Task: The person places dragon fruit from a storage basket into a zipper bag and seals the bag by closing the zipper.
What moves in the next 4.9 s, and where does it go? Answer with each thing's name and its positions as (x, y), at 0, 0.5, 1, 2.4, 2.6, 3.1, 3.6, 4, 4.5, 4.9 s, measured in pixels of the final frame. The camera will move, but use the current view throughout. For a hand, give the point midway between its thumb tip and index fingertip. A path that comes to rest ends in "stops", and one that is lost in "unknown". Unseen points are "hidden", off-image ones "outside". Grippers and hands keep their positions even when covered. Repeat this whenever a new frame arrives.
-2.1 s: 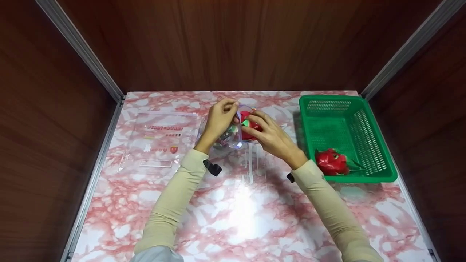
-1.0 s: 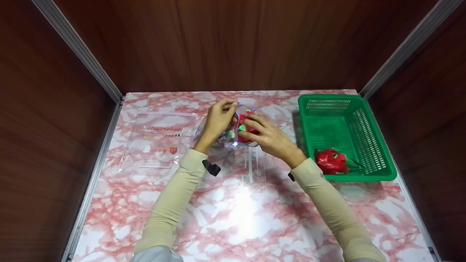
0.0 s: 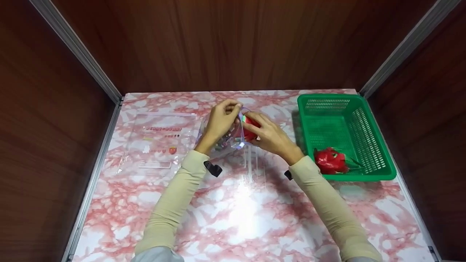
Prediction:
red dragon fruit: (248, 129) (246, 129) (242, 131) (235, 133) (234, 132) (234, 133) (234, 130) (236, 127) (238, 122) (238, 121)
clear bag with purple zipper: (230, 132) (230, 132) (229, 131) (226, 130) (226, 131) (226, 130) (227, 128) (231, 125) stops
left hand: (246, 103) (246, 104) (246, 105) (239, 99) (239, 100) (238, 101) (235, 107) (235, 123) (233, 128) (230, 124)
right hand: (247, 130) (244, 130) (241, 130) (231, 133) (230, 132) (227, 131) (227, 129) (228, 125) (232, 120) (233, 117)

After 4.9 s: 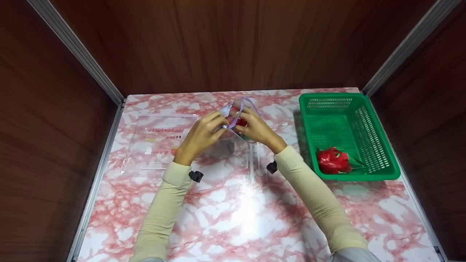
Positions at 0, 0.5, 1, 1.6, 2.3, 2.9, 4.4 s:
red dragon fruit: (240, 122) (234, 120) (227, 120) (224, 121) (221, 121) (218, 125) (234, 130)
clear bag with purple zipper: (234, 124) (231, 125) (228, 124) (230, 123) (227, 124) (228, 127) (245, 132)
left hand: (231, 124) (228, 121) (225, 118) (223, 117) (219, 113) (211, 109) (217, 107)
right hand: (234, 118) (231, 116) (234, 114) (254, 105) (258, 107) (265, 102) (285, 102)

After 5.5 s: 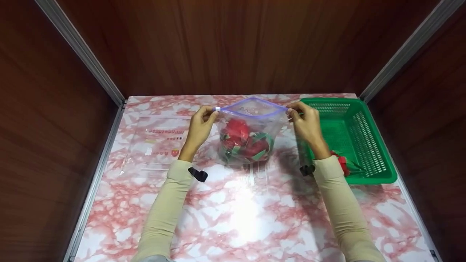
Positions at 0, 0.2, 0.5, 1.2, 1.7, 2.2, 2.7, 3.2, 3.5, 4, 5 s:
right hand: (290, 106) (292, 105) (293, 98) (275, 89) (263, 85) (251, 87) (239, 91) (230, 96) (227, 100) (227, 102) (228, 105)

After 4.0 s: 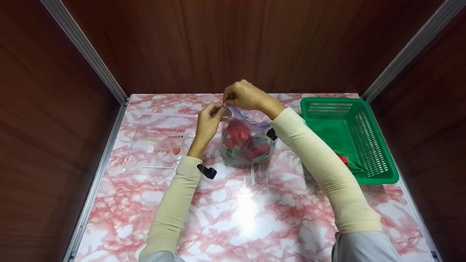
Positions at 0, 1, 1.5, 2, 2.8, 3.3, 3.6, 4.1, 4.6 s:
right hand: (228, 102) (229, 105) (232, 106) (237, 108) (240, 110) (240, 109) (241, 109) (244, 110) (246, 111)

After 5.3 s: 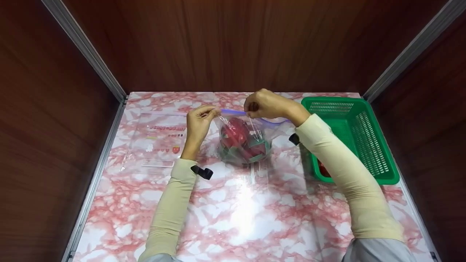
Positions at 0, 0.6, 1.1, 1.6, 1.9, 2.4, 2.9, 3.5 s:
right hand: (251, 112) (258, 112) (259, 111) (261, 111) (263, 111) (266, 112) (269, 112) (271, 112)

